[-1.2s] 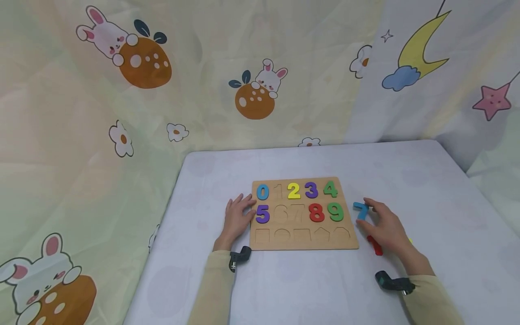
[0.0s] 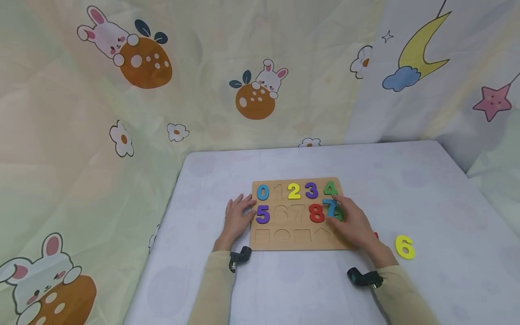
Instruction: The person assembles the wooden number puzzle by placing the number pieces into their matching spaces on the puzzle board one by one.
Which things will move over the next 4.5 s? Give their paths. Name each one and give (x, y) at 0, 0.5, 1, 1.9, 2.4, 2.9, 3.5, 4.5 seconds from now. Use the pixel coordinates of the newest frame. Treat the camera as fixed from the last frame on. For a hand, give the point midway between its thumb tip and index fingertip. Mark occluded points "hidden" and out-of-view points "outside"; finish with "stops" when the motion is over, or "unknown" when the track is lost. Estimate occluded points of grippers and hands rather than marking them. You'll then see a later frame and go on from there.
blue number 7 piece: (331, 207) (320, 208) (311, 209) (301, 212) stops
right hand: (332, 208) (320, 209) (312, 209) (302, 213) (301, 212) (300, 212) (300, 213) (322, 207)

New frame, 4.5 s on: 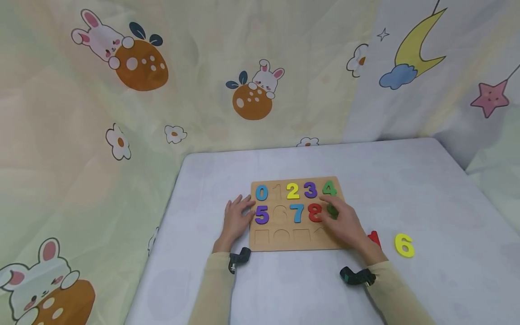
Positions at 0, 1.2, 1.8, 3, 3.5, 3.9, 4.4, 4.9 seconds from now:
red number 1 piece: (375, 238) (375, 238) (375, 238) (374, 238) (373, 237) (373, 236) (365, 221) (333, 210)
right hand: (321, 207) (362, 218) (368, 234) (375, 240) (374, 239) (375, 239) (369, 222) (336, 210)

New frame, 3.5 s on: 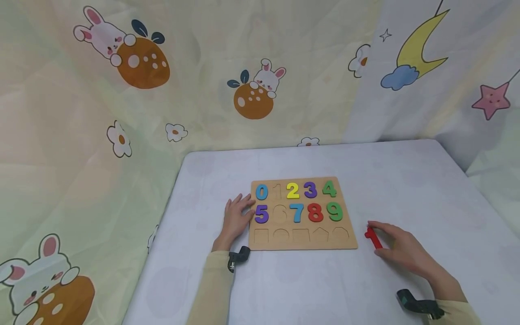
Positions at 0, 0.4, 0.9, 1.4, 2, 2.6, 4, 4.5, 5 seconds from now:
red number 1 piece: (373, 237) (373, 237) (365, 221) (334, 210) (313, 203) (302, 195) (282, 192) (278, 191) (277, 190)
right hand: (374, 240) (375, 239) (369, 222) (336, 211) (314, 204) (302, 196) (282, 192) (279, 189) (279, 189)

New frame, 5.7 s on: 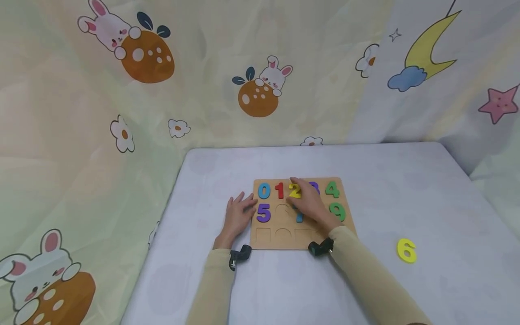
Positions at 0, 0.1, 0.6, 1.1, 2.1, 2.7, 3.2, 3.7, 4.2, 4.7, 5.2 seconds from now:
yellow number 6 piece: (406, 250) (406, 250) (406, 250) (406, 250) (406, 250) (406, 250) (406, 250) (406, 250) (411, 255) (409, 251) (390, 237)
right hand: (291, 188) (292, 190) (302, 195) (320, 200) (363, 213) (379, 225) (389, 242) (405, 255) (411, 252) (412, 249) (393, 236)

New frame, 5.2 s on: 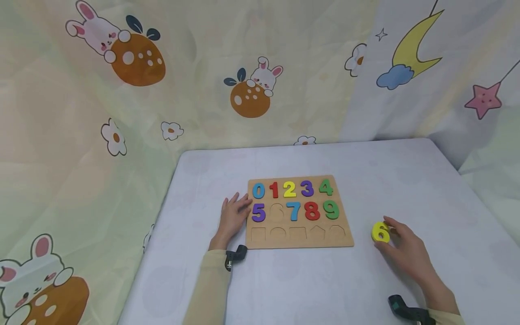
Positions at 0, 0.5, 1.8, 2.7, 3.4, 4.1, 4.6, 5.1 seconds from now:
yellow number 6 piece: (380, 232) (348, 219) (299, 212) (285, 212) (278, 213) stops
right hand: (385, 232) (352, 219) (301, 213) (286, 213) (279, 213) stops

